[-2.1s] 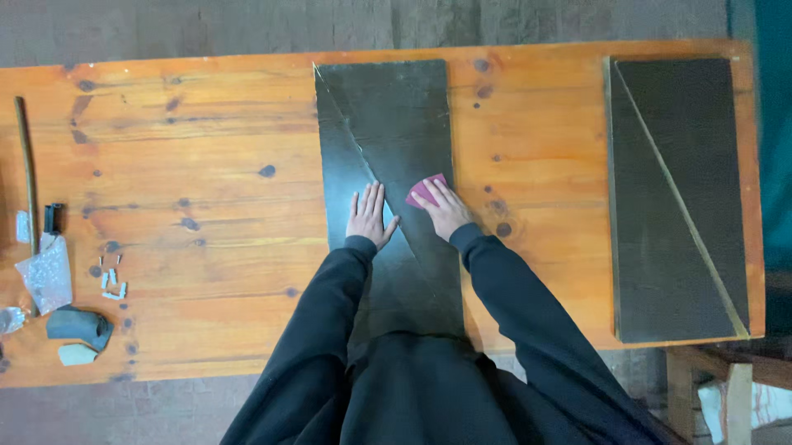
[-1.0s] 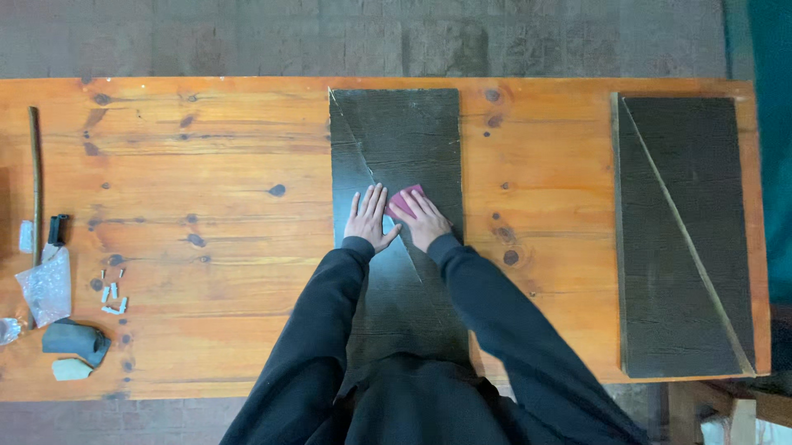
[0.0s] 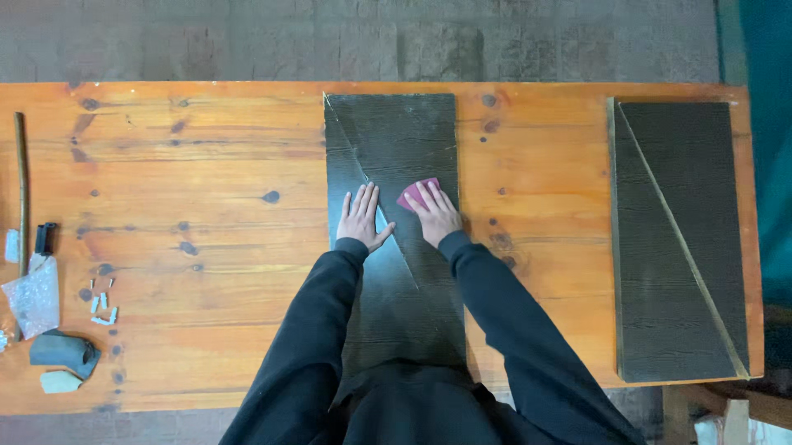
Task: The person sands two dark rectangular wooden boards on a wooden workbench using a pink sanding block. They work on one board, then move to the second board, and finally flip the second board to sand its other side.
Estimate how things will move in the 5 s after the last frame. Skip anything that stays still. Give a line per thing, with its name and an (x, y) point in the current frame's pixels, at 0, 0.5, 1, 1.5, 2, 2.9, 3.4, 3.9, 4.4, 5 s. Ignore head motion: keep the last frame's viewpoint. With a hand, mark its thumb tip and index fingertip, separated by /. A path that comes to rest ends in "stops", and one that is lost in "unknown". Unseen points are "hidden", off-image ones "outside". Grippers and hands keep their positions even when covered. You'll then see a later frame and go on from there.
pink sanding block: (418, 195) (428, 188) (426, 170) (403, 174) (416, 190) (424, 164) (420, 148) (391, 144) (376, 138) (374, 137)
left hand: (396, 226)/(378, 186) (394, 216)/(378, 177) (395, 213)/(375, 175) stops
right hand: (419, 213)/(404, 194) (429, 205)/(414, 185) (424, 187)/(412, 167) (405, 194)/(385, 173) (418, 209)/(399, 192) (428, 181)/(408, 164) (419, 166)/(405, 144) (392, 162)/(376, 143) (379, 157)/(361, 139) (374, 156)/(359, 136)

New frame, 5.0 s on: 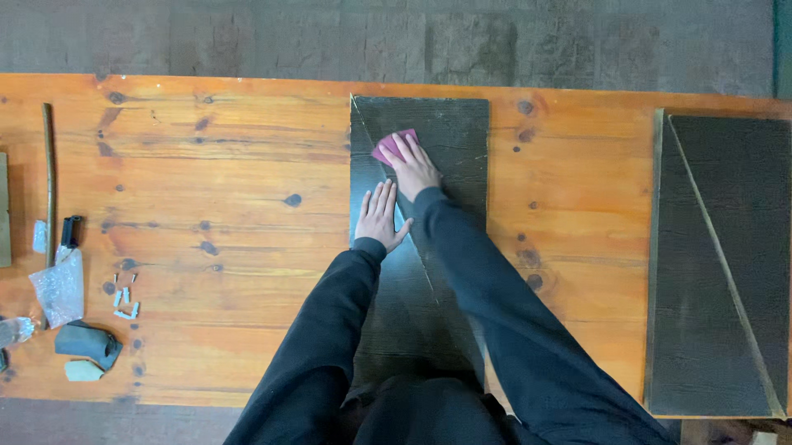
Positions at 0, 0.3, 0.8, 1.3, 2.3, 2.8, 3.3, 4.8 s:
pink sanding block: (395, 147) (438, 155) (477, 134) (476, 125) (454, 114) (440, 103) (395, 99) (454, 130)
left hand: (414, 220)/(395, 183) (415, 220)/(397, 183) (411, 199)/(393, 163) (410, 192)/(395, 152) (409, 190)/(393, 152) (408, 188)/(394, 152) (402, 180)/(387, 149) (401, 184)/(386, 151)
right hand: (394, 166)/(379, 145) (438, 174)/(425, 151) (467, 150)/(466, 125) (470, 143)/(464, 117) (453, 132)/(441, 109) (439, 121)/(428, 93) (392, 121)/(381, 90) (454, 154)/(442, 123)

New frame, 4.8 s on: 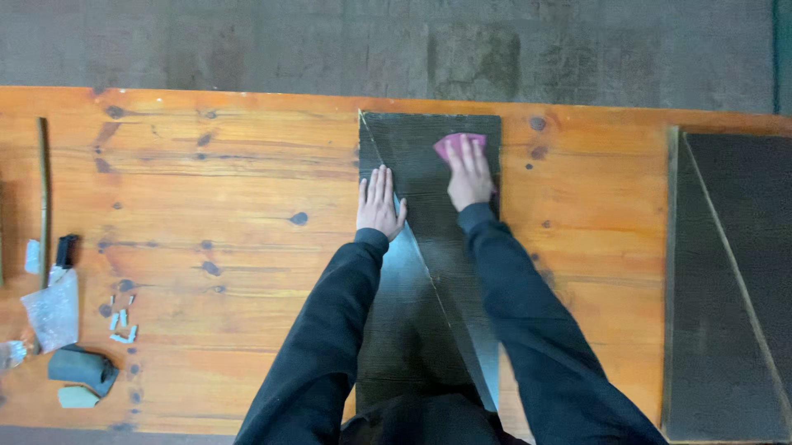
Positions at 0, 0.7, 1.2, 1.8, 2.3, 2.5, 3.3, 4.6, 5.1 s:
pink sanding block: (459, 147) (391, 152) (466, 224) (457, 320) (480, 374) (515, 371) (567, 375) (646, 396) (651, 392)
left hand: (405, 201)/(390, 168) (411, 227)/(406, 200) (407, 259)/(407, 235) (413, 324)/(411, 300) (473, 381)/(466, 356) (518, 400)/(509, 374) (545, 402)/(538, 373) (649, 423)/(633, 373) (631, 419)/(631, 378)
right hand: (459, 171)/(447, 140) (401, 175)/(376, 152) (462, 241)/(454, 214) (454, 337)/(443, 314) (479, 389)/(466, 383) (515, 382)/(503, 374) (567, 386)/(560, 373) (651, 412)/(638, 410) (658, 407)/(642, 401)

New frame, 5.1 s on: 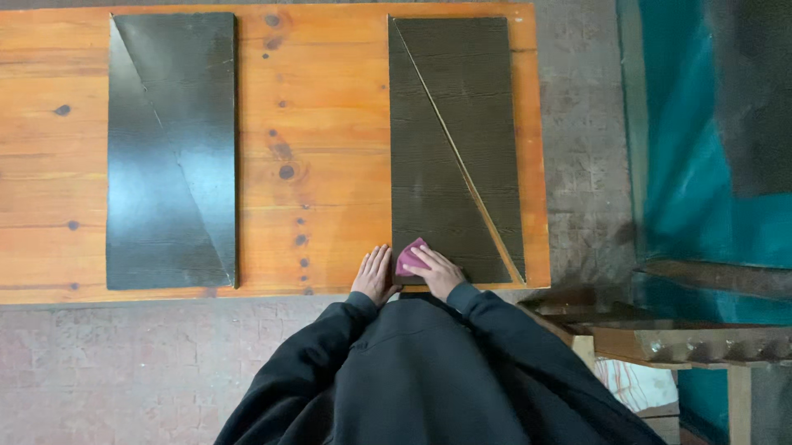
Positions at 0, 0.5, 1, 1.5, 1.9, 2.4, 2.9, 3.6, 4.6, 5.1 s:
pink sanding block: (413, 258) (409, 262) (423, 260) (432, 252) (441, 250) (470, 241) (461, 254) (467, 244) (413, 236) (405, 242)
left hand: (402, 288)/(392, 245) (413, 287)/(395, 241) (417, 286)/(398, 239) (411, 287)/(402, 241) (413, 284)/(399, 238) (418, 275)/(391, 233) (419, 273)/(391, 232) (417, 273)/(393, 233) (395, 273)/(379, 235) (402, 269)/(381, 227)
right hand: (421, 272)/(405, 267) (413, 277)/(397, 272) (427, 272)/(412, 268) (437, 268)/(421, 258) (445, 265)/(429, 255) (473, 257)/(459, 242) (467, 269)/(451, 259) (479, 260)/(455, 247) (423, 254)/(400, 240) (415, 259)/(393, 251)

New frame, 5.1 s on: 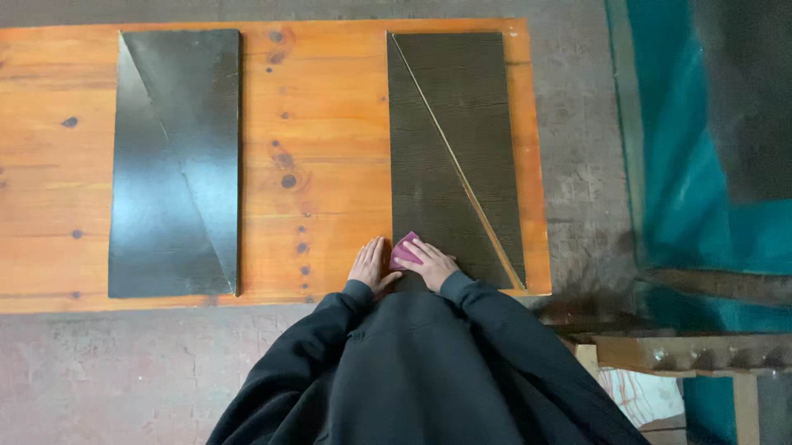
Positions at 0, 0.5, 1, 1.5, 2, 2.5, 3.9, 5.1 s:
pink sanding block: (407, 251) (426, 236) (448, 228) (449, 228) (452, 217) (438, 213) (416, 213) (451, 203)
left hand: (405, 277)/(384, 235) (419, 273)/(394, 233) (422, 268)/(402, 229) (425, 262)/(410, 225) (426, 261)/(411, 224) (417, 259)/(400, 221) (409, 255)/(390, 215) (415, 242)/(401, 209)
right hand: (418, 268)/(395, 260) (437, 250)/(414, 242) (457, 244)/(436, 229) (460, 242)/(438, 235) (464, 234)/(442, 221) (446, 230)/(427, 214) (427, 228)/(406, 219) (461, 220)/(440, 205)

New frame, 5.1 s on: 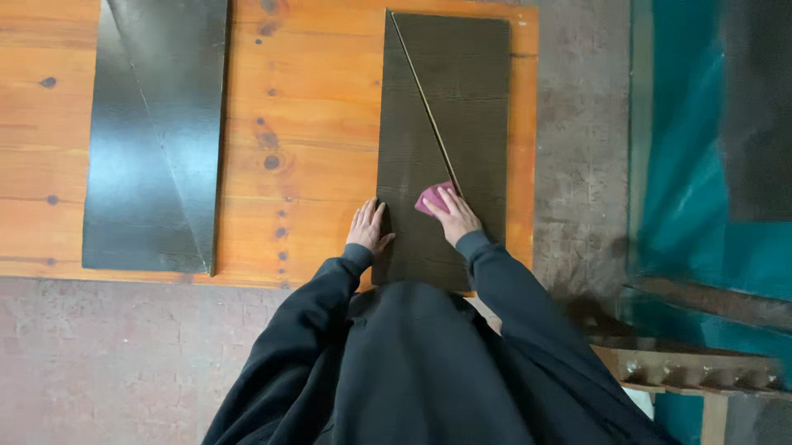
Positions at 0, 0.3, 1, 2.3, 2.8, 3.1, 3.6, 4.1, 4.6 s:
pink sanding block: (436, 199) (432, 202) (407, 201) (397, 190) (404, 184) (403, 186) (427, 178) (415, 172) (414, 165)
left hand: (395, 236)/(384, 201) (396, 235)/(383, 201) (393, 232)/(386, 197) (387, 224)/(371, 192) (387, 213)/(370, 181) (388, 213)/(373, 182) (394, 212)/(377, 179) (392, 212)/(379, 178) (388, 206)/(378, 178)
right hand: (445, 218)/(424, 200) (440, 219)/(421, 204) (420, 219)/(396, 206) (413, 207)/(385, 196) (417, 201)/(392, 186) (419, 205)/(390, 190) (438, 198)/(416, 176) (431, 193)/(403, 175) (431, 183)/(402, 169)

